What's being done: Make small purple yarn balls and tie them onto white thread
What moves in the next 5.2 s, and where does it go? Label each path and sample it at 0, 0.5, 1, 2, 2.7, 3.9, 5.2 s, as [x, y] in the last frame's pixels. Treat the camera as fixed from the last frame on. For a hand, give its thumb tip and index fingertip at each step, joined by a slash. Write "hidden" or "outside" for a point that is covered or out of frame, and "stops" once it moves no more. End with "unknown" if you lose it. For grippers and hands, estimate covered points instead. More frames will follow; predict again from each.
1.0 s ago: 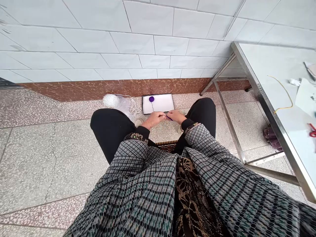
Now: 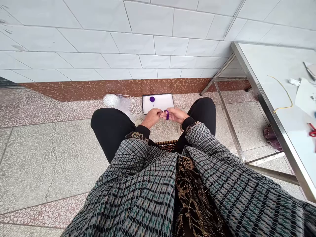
small hand-wound purple yarn bundle: [167, 115] [170, 118] [169, 111] [169, 110] [167, 109] [161, 74] [158, 69]
left hand: [162, 114]/[162, 116] [165, 117]/[165, 120] [170, 127]/[169, 129] [166, 112]/[167, 111] [169, 110]/[166, 112] [161, 75]/[160, 78] [158, 69]/[158, 68]
right hand: [164, 111]/[165, 113] [166, 116]/[167, 116] [166, 107]/[168, 109] [167, 104]/[169, 109] [166, 102]/[167, 105] [159, 67]/[161, 72] [156, 65]/[157, 69]

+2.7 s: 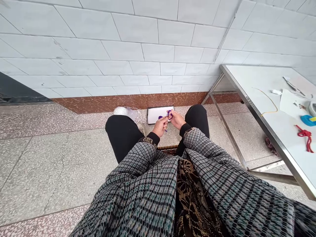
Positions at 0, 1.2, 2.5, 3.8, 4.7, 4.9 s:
small hand-wound purple yarn bundle: [169, 115] [165, 88] [162, 85] [161, 89] [164, 86] [164, 91]
left hand: [170, 116]/[168, 118] [164, 89]/[164, 91] [162, 85]/[162, 84] [161, 89]/[162, 89] [164, 94]/[165, 97] [163, 93]/[164, 97]
right hand: [169, 109]/[169, 112] [163, 84]/[165, 87] [161, 82]/[162, 85] [160, 88]/[164, 87] [163, 85]/[166, 86] [164, 92]/[165, 91]

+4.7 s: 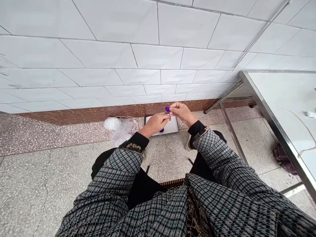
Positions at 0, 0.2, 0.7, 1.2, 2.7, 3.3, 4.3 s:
small hand-wound purple yarn bundle: [167, 109] [167, 113] [167, 110] [166, 119] [165, 120] [164, 107] [169, 110]
left hand: [168, 119]/[169, 122] [166, 118]/[167, 121] [166, 117]/[168, 120] [162, 115]/[163, 118] [162, 116]/[163, 119] [165, 109]/[162, 118] [167, 119]/[168, 121]
right hand: [166, 109]/[171, 108] [168, 114]/[169, 114] [166, 111]/[170, 110] [167, 121]/[168, 116] [164, 122]/[166, 119] [165, 110]/[167, 110] [167, 111]/[171, 110]

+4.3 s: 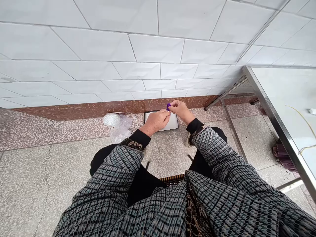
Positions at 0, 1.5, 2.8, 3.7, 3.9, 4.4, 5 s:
small hand-wound purple yarn bundle: [169, 106] [168, 106] [165, 115] [168, 109] [169, 112] [166, 110] [165, 109]
left hand: [167, 116]/[168, 118] [168, 117]/[169, 121] [160, 113]/[162, 116] [169, 122]/[170, 126] [167, 121]/[169, 123] [163, 110]/[165, 110] [164, 111]/[165, 111]
right hand: [167, 107]/[171, 106] [167, 107]/[170, 106] [163, 115]/[165, 113] [166, 109]/[170, 108] [169, 112]/[170, 111] [163, 110]/[167, 108] [164, 111]/[165, 108]

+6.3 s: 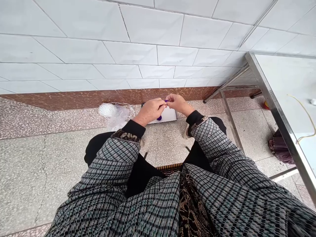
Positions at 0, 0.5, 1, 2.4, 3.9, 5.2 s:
small hand-wound purple yarn bundle: [166, 101] [166, 95] [163, 100] [161, 105] [165, 97] [163, 105]
left hand: [164, 107]/[166, 110] [164, 108]/[166, 111] [159, 103]/[161, 106] [158, 103]/[160, 106] [162, 107]/[164, 111] [158, 102]/[159, 106]
right hand: [165, 104]/[166, 102] [165, 95]/[168, 95] [162, 102]/[165, 99] [161, 107]/[163, 104] [163, 99]/[166, 97] [162, 108]/[162, 105]

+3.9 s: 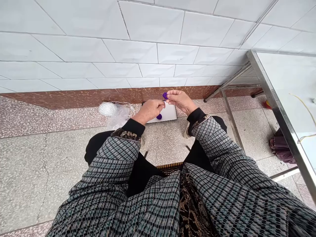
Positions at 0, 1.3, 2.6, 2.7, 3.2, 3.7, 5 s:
small hand-wound purple yarn bundle: [165, 95] [163, 104] [166, 100] [163, 106] [165, 97] [167, 93] [165, 87]
left hand: [162, 106]/[164, 110] [158, 101]/[160, 105] [165, 108]/[165, 112] [160, 102]/[162, 106] [166, 110]/[166, 114] [165, 107]/[165, 111] [167, 100]/[165, 105]
right hand: [163, 98]/[166, 96] [162, 107]/[162, 104] [164, 102]/[166, 100] [163, 107]/[163, 104] [164, 99]/[168, 97] [164, 94]/[168, 94] [162, 89]/[167, 86]

